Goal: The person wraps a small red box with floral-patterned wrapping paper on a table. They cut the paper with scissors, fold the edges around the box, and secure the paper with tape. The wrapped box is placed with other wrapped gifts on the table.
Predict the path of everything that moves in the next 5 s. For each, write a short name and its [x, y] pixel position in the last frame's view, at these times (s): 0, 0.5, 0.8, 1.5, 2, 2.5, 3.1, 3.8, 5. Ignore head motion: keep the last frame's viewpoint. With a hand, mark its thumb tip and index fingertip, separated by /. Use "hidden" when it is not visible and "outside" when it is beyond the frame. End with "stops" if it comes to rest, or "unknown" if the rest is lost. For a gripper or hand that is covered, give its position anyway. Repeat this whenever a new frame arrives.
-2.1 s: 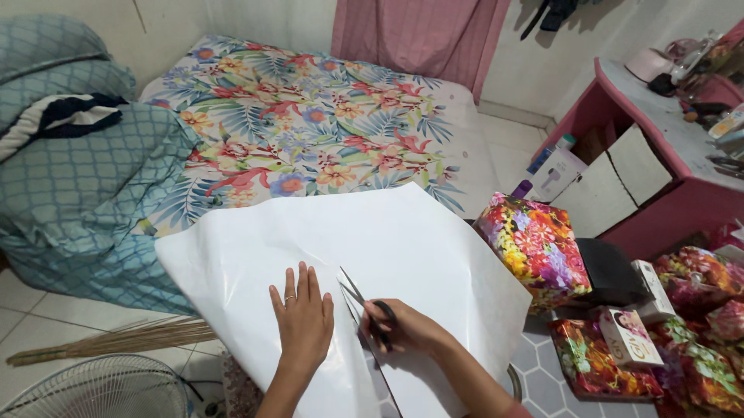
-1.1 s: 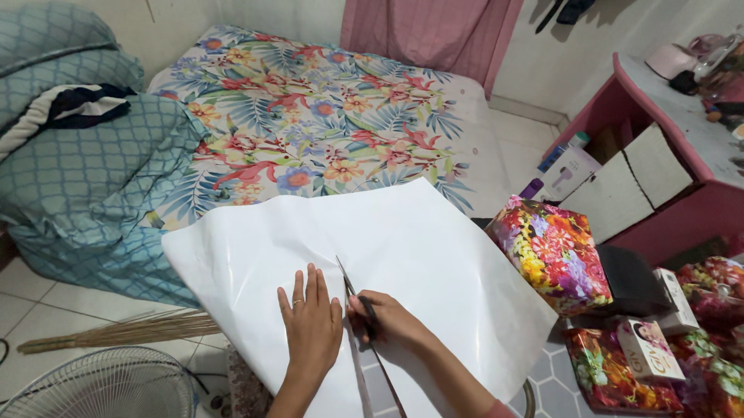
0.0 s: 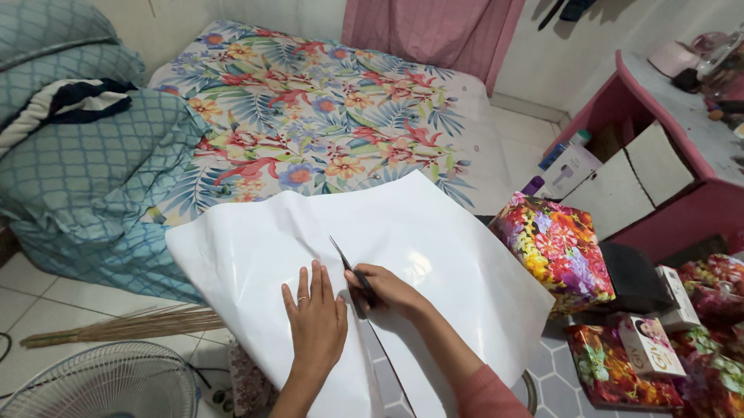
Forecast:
scissors with dark handles: [353, 279] [355, 303] [352, 305] [352, 296] [349, 293] [350, 294] [354, 293] [345, 279] [339, 261]
white-backed floral wrapping paper piece: [439, 276] [439, 292] [444, 296] stops
left hand: [341, 299]/[321, 268] [337, 306]/[321, 275] [328, 286]/[308, 256] [331, 288]/[314, 257] [330, 287]/[311, 258] [329, 288]/[315, 257] [331, 290]/[313, 259] [332, 293]/[319, 259] [330, 292]/[319, 262]
right hand: [347, 270]/[357, 290] [349, 301]/[356, 314] [347, 302]/[354, 316] [343, 293]/[350, 310] [339, 288]/[352, 307] [341, 293]/[351, 312] [343, 288]/[352, 313] [335, 276]/[347, 296] [326, 259]/[338, 277]

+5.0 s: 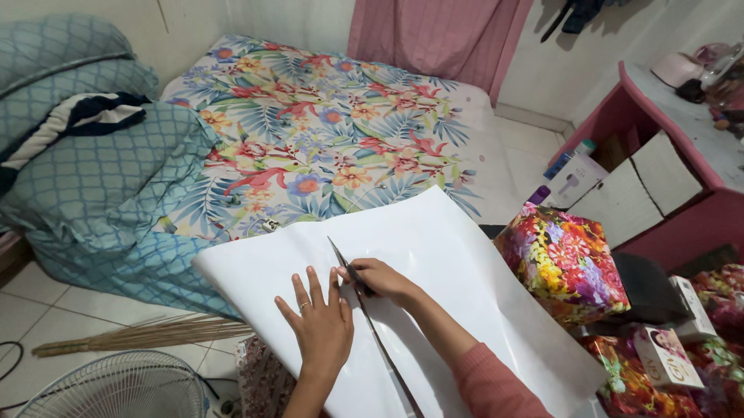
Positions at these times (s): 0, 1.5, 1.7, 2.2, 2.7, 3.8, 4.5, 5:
scissors with dark handles: [350, 269] [338, 256] [338, 258] [335, 259] [415, 334] [546, 355] [540, 373] [541, 374]
white-backed floral wrapping paper piece: [459, 302] [459, 302] [459, 302] [459, 302] [459, 302] [430, 285] [382, 246] [376, 250]
left hand: [341, 300]/[330, 271] [343, 305]/[331, 275] [343, 305]/[330, 276] [343, 310]/[332, 278] [365, 299]/[356, 274] [395, 295]/[381, 268] [327, 275]/[334, 265] [330, 272]/[334, 261]
right hand: [338, 268]/[349, 286] [325, 250]/[334, 268] [325, 251]/[335, 268] [324, 257]/[334, 271] [401, 362]/[424, 339] [511, 364]/[532, 343] [557, 393]/[561, 395] [515, 288]/[632, 291]

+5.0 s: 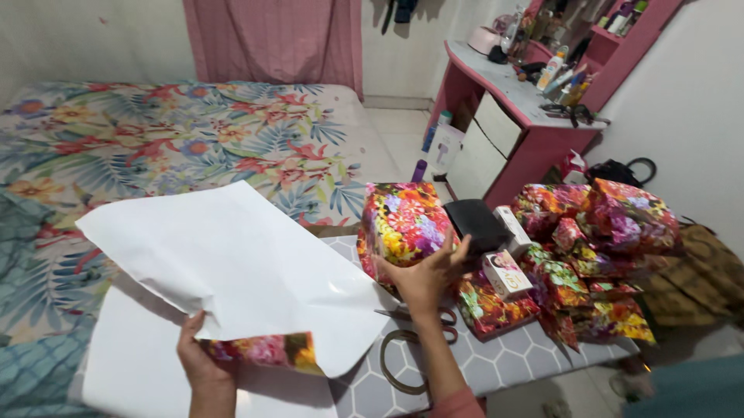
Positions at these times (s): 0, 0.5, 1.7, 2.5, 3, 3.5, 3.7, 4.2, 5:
scissors with dark handles: [412, 317] [412, 317] [412, 317] [412, 317] [439, 312] [459, 298] [476, 286] stops
white-backed floral wrapping paper piece: [244, 273] [269, 282] [288, 258] [304, 268] [345, 307] [350, 320] stops
large floral-wrapped gift box: [407, 230] [409, 238] [141, 309] stops
thin brown tape roll: [407, 361] [407, 361] [407, 361] [409, 354] [414, 345] [430, 309] [421, 307] stops
black box: [477, 225] [477, 225] [477, 225] [477, 225] [477, 225] [477, 225] [477, 225] [461, 219] [494, 287]
left hand: [201, 314]/[207, 300] [252, 302]/[219, 297] [256, 299]/[278, 294] [278, 314]/[236, 273] [297, 342]/[266, 294] [269, 367]/[251, 332] [274, 375]/[270, 331] [282, 353]/[282, 330] [283, 358]/[273, 322]
right hand: [376, 259]/[454, 228] [393, 243]/[450, 237] [330, 318]/[329, 286] [384, 338]/[380, 304] [434, 326]/[443, 317] [443, 291]/[454, 276] [448, 255]/[469, 242] [448, 237]/[484, 206] [473, 301]/[508, 266]

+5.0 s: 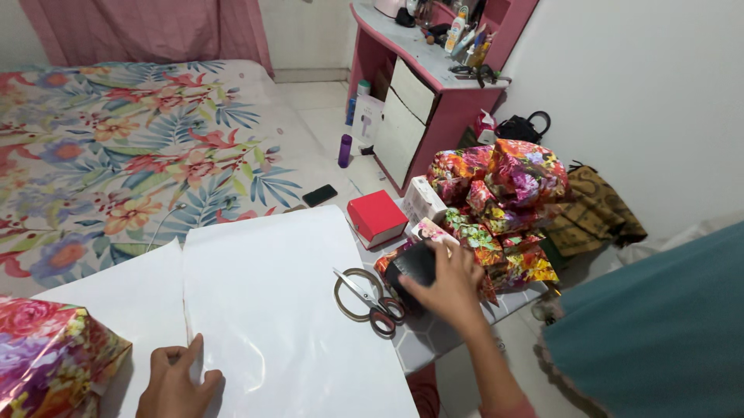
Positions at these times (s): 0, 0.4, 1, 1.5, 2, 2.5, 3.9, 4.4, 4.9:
scissors with dark handles: [372, 305] [372, 305] [372, 305] [325, 321] [328, 286] [323, 264] [364, 301] [374, 311] [374, 311]
white-backed floral wrapping paper piece: [285, 319] [285, 319] [285, 319] [285, 319] [285, 319] [285, 319] [265, 318] [262, 311] [265, 317]
thin brown tape roll: [359, 295] [359, 295] [359, 295] [359, 295] [361, 274] [357, 257] [374, 318] stops
black box: [414, 272] [409, 290] stops
small red box: [377, 218] [370, 215] [275, 331] [275, 337] [273, 336] [286, 343] [259, 328] [258, 322] [267, 310]
left hand: [214, 377]/[197, 341] [215, 370]/[201, 334] [186, 337]/[184, 305] [272, 401]/[226, 335] [312, 368]/[260, 311] [316, 368]/[266, 327] outside/[211, 347] [230, 412]/[225, 376] [237, 415]/[229, 414]
right hand: [403, 281]/[432, 241] [366, 234]/[390, 192] [293, 362]/[285, 288] [333, 319]/[350, 294] [334, 285]/[347, 278] [328, 269]/[340, 257] [360, 307]/[377, 303] [280, 369]/[270, 308] [273, 353]/[272, 285]

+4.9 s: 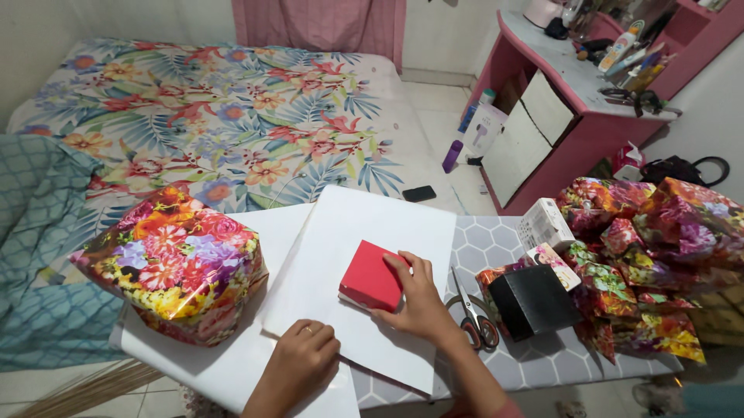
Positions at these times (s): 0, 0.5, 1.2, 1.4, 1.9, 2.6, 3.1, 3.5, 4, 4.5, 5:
white-backed floral wrapping paper piece: [366, 284] [358, 278] [361, 279] [358, 281] [351, 290] [372, 297] [388, 289] [395, 289] [393, 292] [383, 279] [379, 278]
small red box: [374, 278] [370, 313] [363, 285] [357, 290] [350, 294] [358, 315] [376, 314] stops
left hand: [334, 358]/[329, 354] [342, 336]/[347, 328] [339, 341]/[332, 334] [330, 352]/[334, 347] [314, 381]/[326, 372] [293, 306]/[290, 306] [355, 335]/[352, 331] [363, 350]/[353, 323] [355, 346]/[351, 307] [359, 355]/[365, 314] [358, 360]/[360, 319]
right hand: [372, 317]/[385, 257] [379, 352]/[380, 305] [367, 323]/[380, 274] [364, 329]/[377, 280] [356, 333]/[368, 283] [364, 356]/[378, 298] [363, 357]/[383, 292] [379, 356]/[402, 296] [421, 341]/[418, 333] [372, 324]/[380, 327] [372, 325]/[380, 326]

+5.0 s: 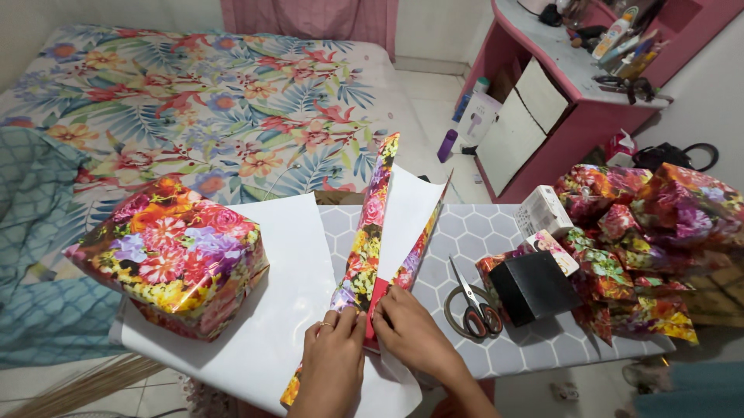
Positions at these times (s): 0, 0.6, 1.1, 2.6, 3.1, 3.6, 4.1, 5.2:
white-backed floral wrapping paper piece: [381, 269] [358, 287] [362, 287] [383, 274] [378, 281] [370, 287] [370, 287] [383, 281]
small red box: [377, 304] [377, 304] [366, 302] [362, 307] [360, 311] [359, 303] [362, 280] [355, 289]
left hand: [361, 352]/[363, 310] [276, 309]/[276, 277] [282, 321]/[278, 281] [337, 311]/[283, 283] [326, 357]/[337, 333] [286, 379]/[304, 357] [303, 339]/[294, 321] [308, 329]/[282, 278]
right hand: [375, 316]/[382, 317] [414, 321]/[419, 283] [374, 344]/[363, 285] [368, 320]/[354, 291] [368, 317]/[354, 291] [360, 346]/[361, 280] [352, 322]/[367, 256] [340, 338]/[366, 276]

